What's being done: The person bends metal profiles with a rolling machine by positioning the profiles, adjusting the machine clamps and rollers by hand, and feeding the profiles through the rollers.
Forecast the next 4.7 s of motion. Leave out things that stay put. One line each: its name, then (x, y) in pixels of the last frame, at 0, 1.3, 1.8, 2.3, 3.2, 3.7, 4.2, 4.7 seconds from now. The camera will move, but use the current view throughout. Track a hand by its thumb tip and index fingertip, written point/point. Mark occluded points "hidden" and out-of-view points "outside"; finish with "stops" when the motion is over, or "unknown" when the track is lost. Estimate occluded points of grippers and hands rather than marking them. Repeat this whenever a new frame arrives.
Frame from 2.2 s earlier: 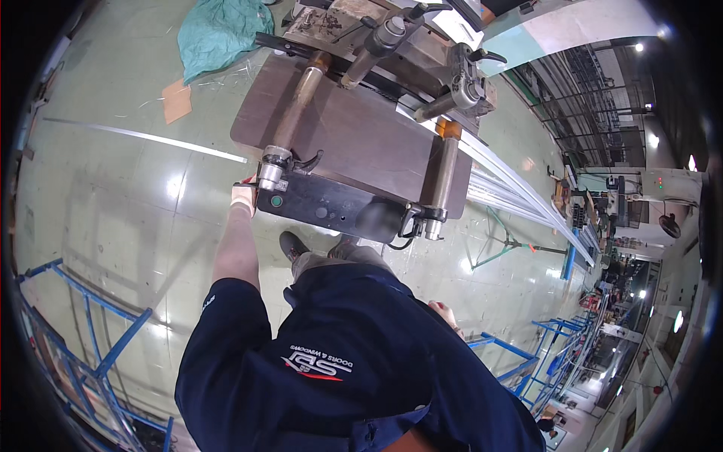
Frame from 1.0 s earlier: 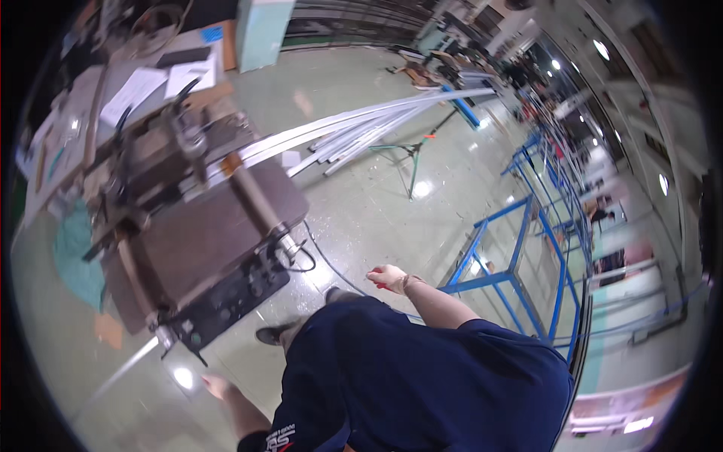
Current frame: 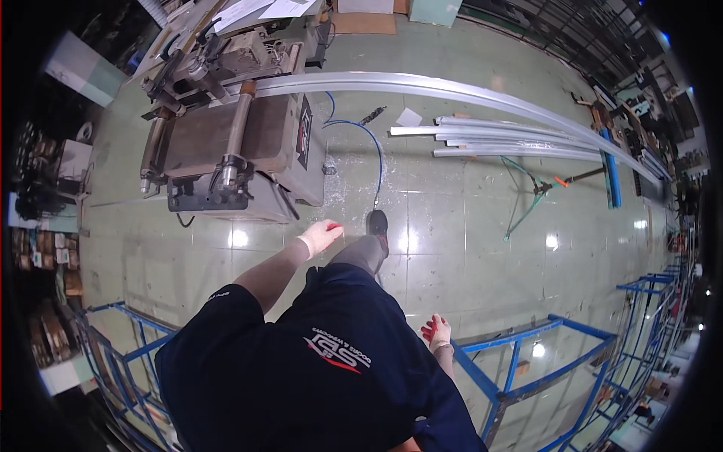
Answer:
long aluminium profile: (418, 85) (357, 107) (351, 103) (352, 101) (344, 122) (353, 124) (352, 104) (345, 95)
left hand: (343, 229)/(341, 229) (298, 119)/(275, 109) (299, 114)/(278, 106) (298, 108)/(279, 99) (305, 117)/(280, 105) (304, 102)/(279, 98) (312, 89)/(281, 92) (311, 87)/(280, 89)
right hand: (435, 314)/(433, 316) (309, 91)/(310, 92) (307, 91)/(308, 91) (307, 88)/(308, 89) (356, 114)/(357, 115) (411, 93)/(404, 98) (420, 97)/(419, 98) (423, 97)/(429, 98)

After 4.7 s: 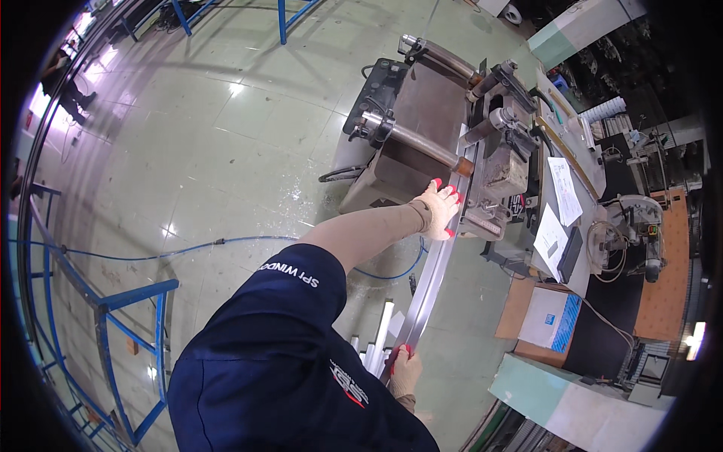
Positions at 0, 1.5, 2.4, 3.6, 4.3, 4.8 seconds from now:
long aluminium profile: (435, 269) (426, 283) (406, 297) (429, 276) stops
left hand: (447, 235)/(457, 203) (440, 246)/(450, 216) (433, 228)/(446, 196) (443, 237)/(450, 211) (443, 241)/(450, 214) (440, 249)/(449, 222)
right hand: (403, 347)/(402, 352) (403, 349)/(404, 353) (394, 343)/(395, 348) (410, 328)/(411, 333) (416, 315)/(417, 322) (420, 305)/(422, 313)

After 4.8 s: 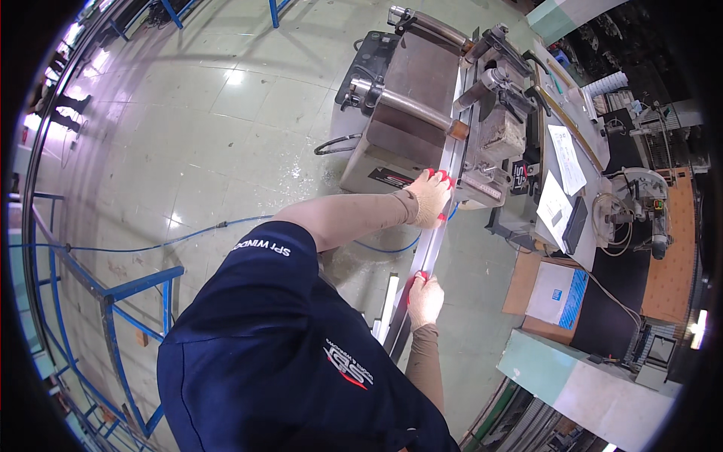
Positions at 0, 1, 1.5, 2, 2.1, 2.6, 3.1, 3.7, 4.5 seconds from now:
long aluminium profile: (430, 241) (430, 248) (429, 245) (425, 256) (425, 255) (423, 254) (421, 270) (401, 280) (423, 257)
left hand: (439, 215)/(447, 187) (437, 227)/(446, 198) (436, 223)/(446, 195) (434, 234)/(443, 200) (434, 232)/(442, 198) (434, 227)/(444, 193) (430, 237)/(426, 207) (427, 224)/(429, 245) (400, 227)/(404, 237)
right hand: (421, 274)/(423, 282) (411, 301)/(414, 311) (410, 298)/(414, 312) (398, 328)/(399, 333) (397, 329)/(397, 333) (398, 325)/(398, 329) (398, 332)/(405, 330) (381, 347)/(379, 353) (395, 328)/(389, 333)

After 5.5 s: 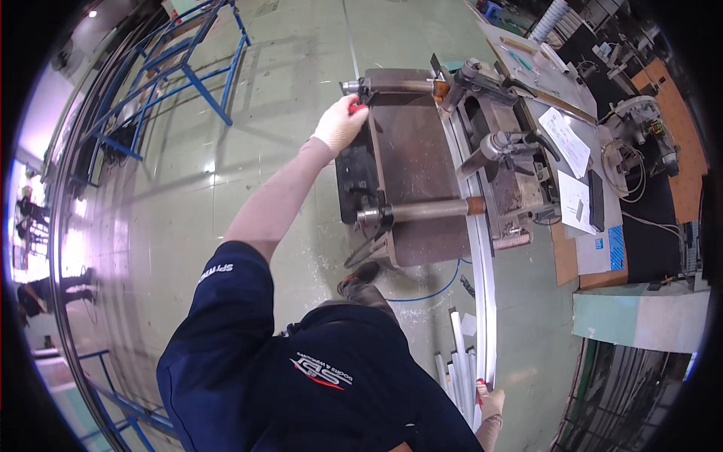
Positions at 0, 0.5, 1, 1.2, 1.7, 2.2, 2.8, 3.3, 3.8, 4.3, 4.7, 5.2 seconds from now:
long aluminium profile: (482, 254) (486, 273) stops
horizontal clamp cylinder with brown tip: (395, 86) (395, 86) (395, 86) (395, 86) (407, 78) (410, 92) (408, 95) (401, 81) (413, 92) (414, 91) (415, 90) (395, 79)
black clamp locking lever: (364, 102) (369, 100) (371, 102) (372, 100) (375, 96) (380, 108) (370, 130) (369, 119) (369, 124) (359, 113) (374, 100) (371, 97)
left hand: (362, 107)/(354, 99) (383, 98)/(371, 106) (388, 108)/(376, 111) (411, 98)/(399, 98) (393, 70)/(394, 85) (374, 97)/(371, 92) (367, 104)/(365, 94) (384, 95)/(386, 74) (405, 104)/(400, 92) (408, 106)/(402, 96) (412, 102)/(403, 99) (478, 78)/(478, 87)
right hand: (479, 382)/(484, 395) (460, 380)/(477, 386) (332, 342)/(333, 353) (330, 337)/(331, 343) (383, 154)/(369, 157) (390, 107)/(384, 100) (361, 131)/(364, 138) (361, 119)/(369, 131) (359, 122)/(370, 130) (340, 113)/(338, 127) (377, 98)/(379, 113) (314, 220)/(313, 229)

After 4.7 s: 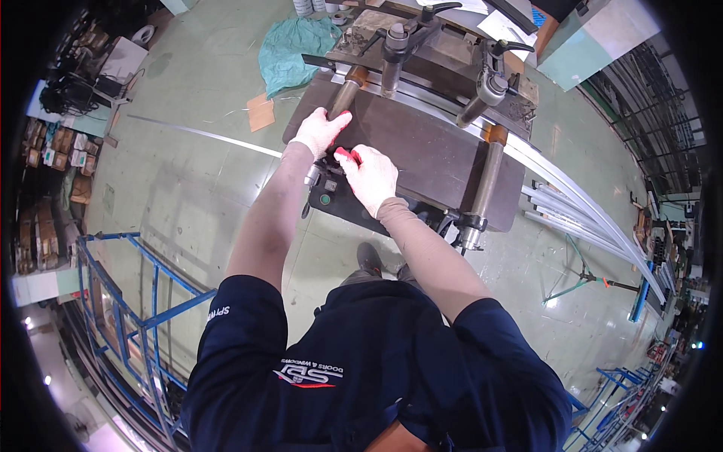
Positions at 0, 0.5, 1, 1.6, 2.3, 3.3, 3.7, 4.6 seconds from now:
horizontal clamp cylinder with brown tip: (339, 106) (332, 126) stops
left hand: (349, 118)/(328, 121) (373, 35)/(372, 41) (374, 21)/(361, 35) (370, 32)/(361, 43) (391, 35)/(384, 52) (400, 80)/(397, 60) (423, 80)/(422, 70) (411, 90)/(412, 72)
right hand: (340, 158)/(354, 164) (422, 283)/(423, 285) (473, 324)/(468, 329) (494, 145)/(505, 108) (383, 52)/(410, 42) (388, 54)/(411, 45) (386, 54)/(408, 43) (332, 71)/(344, 62)

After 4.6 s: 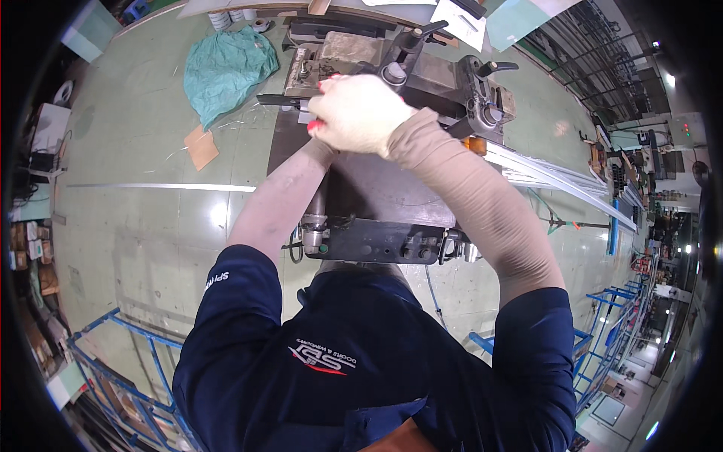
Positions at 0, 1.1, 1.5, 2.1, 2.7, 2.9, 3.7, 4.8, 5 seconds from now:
long aluminium profile: (520, 162) (520, 162) (520, 162) (520, 162) (515, 170) (517, 175) (510, 175) stops
left hand: (385, 112)/(382, 91) (388, 121)/(369, 103) (537, 259)/(540, 239) (534, 191)/(521, 170) (534, 173)/(520, 164) (530, 173)/(515, 165) (519, 170)/(501, 160) (505, 164)/(504, 160) (499, 161)/(499, 157)
right hand: (317, 126)/(326, 109) (469, 309)/(464, 310) (496, 331)/(491, 332) (556, 247)/(550, 246) (564, 185)/(558, 170) (564, 187)/(557, 181) (554, 184)/(551, 181) stops

